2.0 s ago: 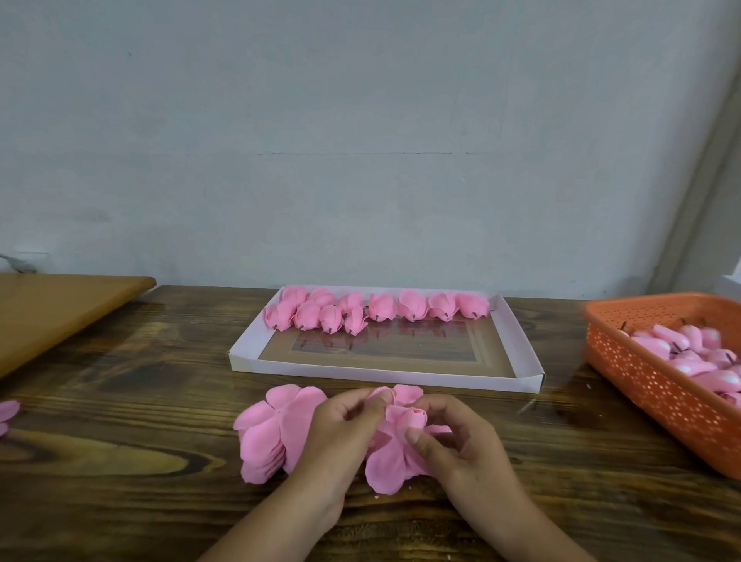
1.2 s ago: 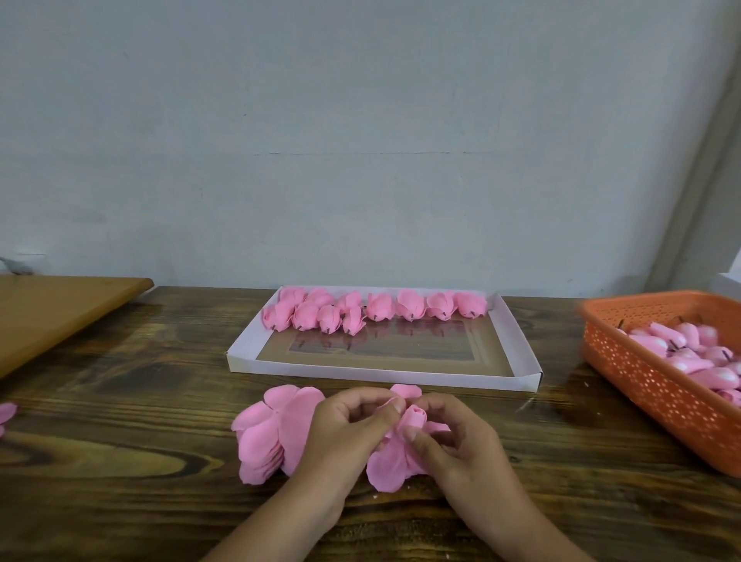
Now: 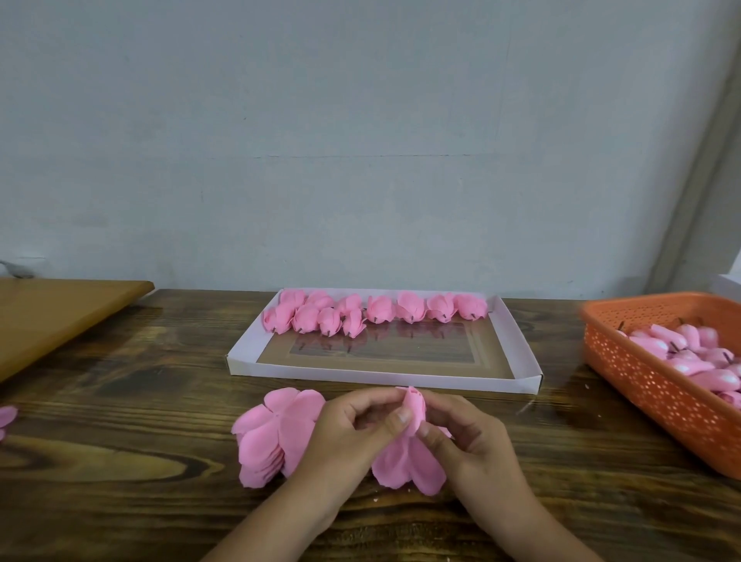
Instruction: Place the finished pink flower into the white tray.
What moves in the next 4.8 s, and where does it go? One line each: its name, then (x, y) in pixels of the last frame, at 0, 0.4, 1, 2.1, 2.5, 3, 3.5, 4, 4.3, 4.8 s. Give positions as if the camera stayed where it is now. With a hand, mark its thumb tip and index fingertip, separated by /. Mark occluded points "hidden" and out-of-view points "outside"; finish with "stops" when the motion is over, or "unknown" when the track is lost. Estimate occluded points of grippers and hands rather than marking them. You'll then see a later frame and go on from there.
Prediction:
pink foam rose: (412, 426) (408, 427) (380, 397) (405, 413) (410, 402) (409, 413) (412, 405) (415, 406) (411, 407) (383, 394)
left hand: (410, 413)/(416, 394) (414, 415)/(417, 397) (374, 386)/(382, 386) (420, 413)/(410, 399) (414, 410)/(411, 392) (398, 394)/(406, 402) (401, 405)/(398, 397) (410, 418)/(402, 400) (405, 413)/(399, 406) (378, 388)/(374, 391)
right hand: (420, 432)/(408, 397) (411, 431)/(415, 415) (405, 487)/(375, 430) (411, 416)/(409, 424) (419, 412)/(419, 417) (410, 425)/(416, 397) (413, 421)/(426, 399) (409, 423)/(428, 392) (408, 432)/(425, 392) (393, 457)/(401, 408)

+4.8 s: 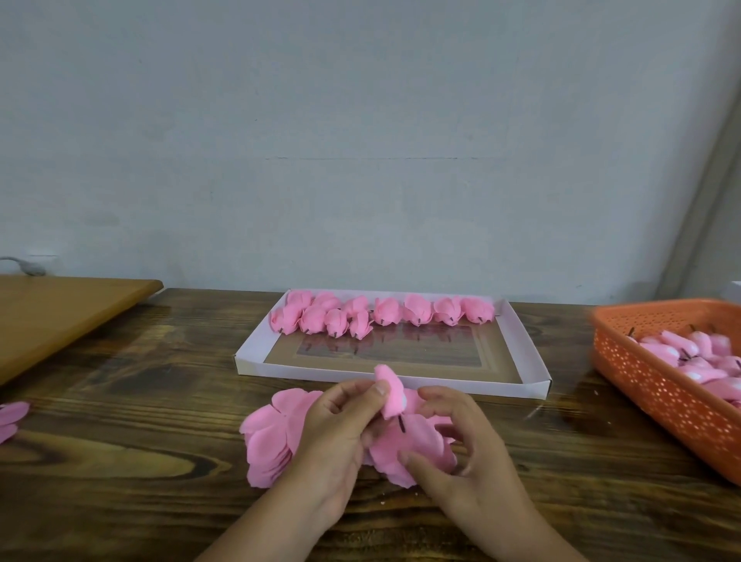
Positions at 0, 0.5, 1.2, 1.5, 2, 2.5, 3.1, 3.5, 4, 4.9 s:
pink foam rose: (391, 396) (400, 403) (428, 417) (425, 413) (420, 407) (426, 408) (425, 411) (419, 412) (408, 403) (426, 425)
left hand: (387, 391)/(382, 393) (396, 399)/(386, 394) (426, 417)/(421, 409) (421, 424)/(412, 413) (423, 415)/(414, 400) (434, 426)/(421, 395) (428, 421)/(425, 389) (426, 419)/(430, 391) (410, 412)/(405, 372) (423, 430)/(428, 404)
right hand: (402, 460)/(410, 411) (432, 417)/(411, 408) (438, 409)/(428, 410) (435, 416)/(437, 420) (430, 418)/(423, 395) (429, 422)/(423, 392) (425, 431)/(425, 405) (431, 432)/(421, 403) (439, 407)/(435, 394) (440, 409)/(446, 395)

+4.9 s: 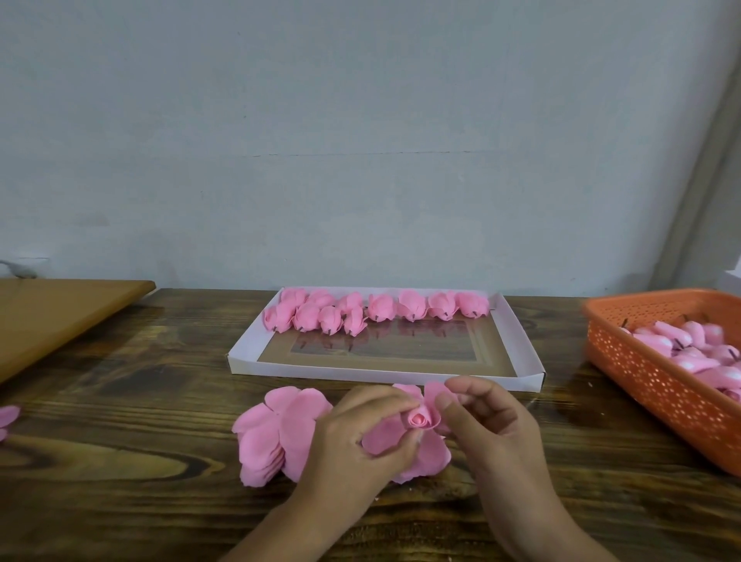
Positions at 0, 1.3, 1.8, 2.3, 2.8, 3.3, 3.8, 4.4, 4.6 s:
pink foam rose: (418, 419) (410, 407) (417, 415) (426, 435) (429, 440) stops
left hand: (415, 425)/(420, 399) (416, 412)/(420, 385) (434, 431)/(429, 398) (444, 459)/(435, 419) (441, 455)/(433, 405) (440, 458)/(423, 433) (443, 468)/(429, 427) (438, 464)/(433, 418) (438, 466)/(437, 415)
right hand: (432, 404)/(438, 390) (426, 409)/(408, 391) (427, 425)/(401, 399) (431, 439)/(395, 409) (433, 453)/(400, 427) (432, 447)/(406, 429) (430, 441)/(409, 423) (432, 441)/(394, 414) (432, 442)/(391, 411)

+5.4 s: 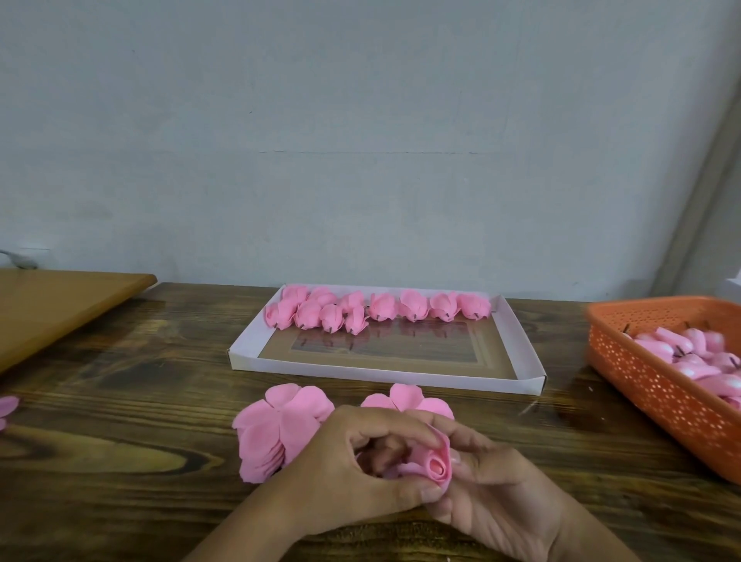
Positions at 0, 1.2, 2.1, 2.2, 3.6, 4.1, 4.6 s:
pink foam rose: (432, 463) (429, 447) (432, 456) (432, 457) (435, 454) (404, 441) (389, 440)
left hand: (442, 478)/(449, 446) (439, 472)/(416, 431) (429, 463)/(427, 414) (430, 462)/(430, 416) (420, 436)/(433, 424) (454, 442)/(454, 418) (454, 432)/(457, 426)
right hand: (426, 455)/(382, 420) (433, 444)/(410, 422) (430, 448)/(410, 430) (430, 454)/(407, 430) (425, 442)/(386, 431) (427, 467)/(382, 412) (418, 461)/(369, 442)

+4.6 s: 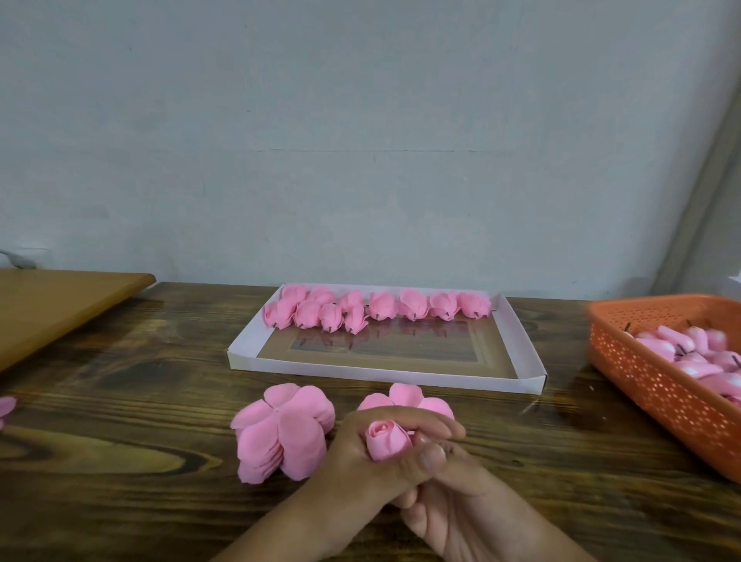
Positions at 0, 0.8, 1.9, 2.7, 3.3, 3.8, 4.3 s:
pink foam rose: (388, 440) (367, 419) (373, 433) (376, 422) (412, 426) (415, 413) (418, 428)
left hand: (453, 432)/(457, 426) (418, 390)/(424, 416) (399, 380)/(398, 438) (422, 392)/(435, 417) (427, 429)/(437, 411) (419, 405)/(435, 385) (407, 419)/(438, 399)
right hand: (416, 462)/(368, 442) (387, 460)/(383, 452) (386, 464)/(386, 502) (390, 461)/(368, 442) (417, 427)/(379, 419) (422, 423)/(383, 418) (419, 425)/(387, 424)

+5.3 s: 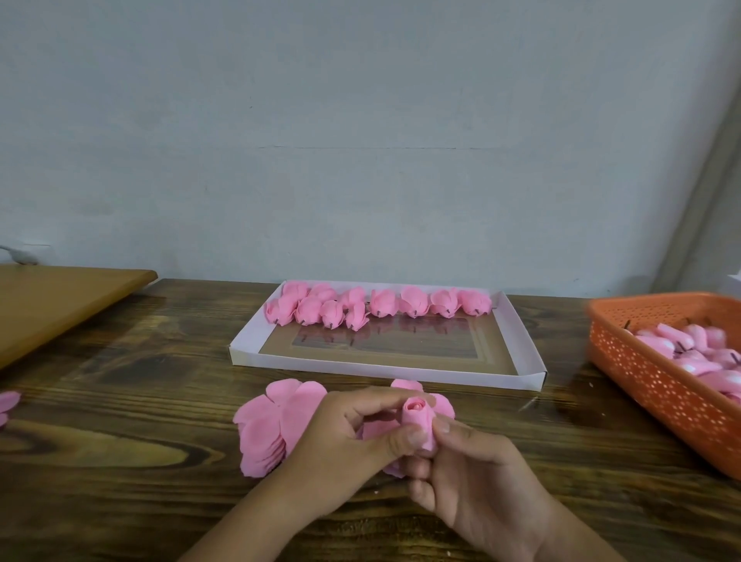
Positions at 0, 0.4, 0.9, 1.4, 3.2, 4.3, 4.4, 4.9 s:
pink foam rose: (418, 422) (413, 447) (403, 419) (417, 425) hidden hidden hidden (387, 389)
left hand: (429, 423)/(438, 400) (428, 469)/(444, 430) (430, 431)/(431, 403) (428, 423)/(437, 396) unknown
right hand: (424, 424)/(385, 415) (411, 444)/(369, 419) (415, 430)/(379, 403) (433, 431)/(393, 410) unknown

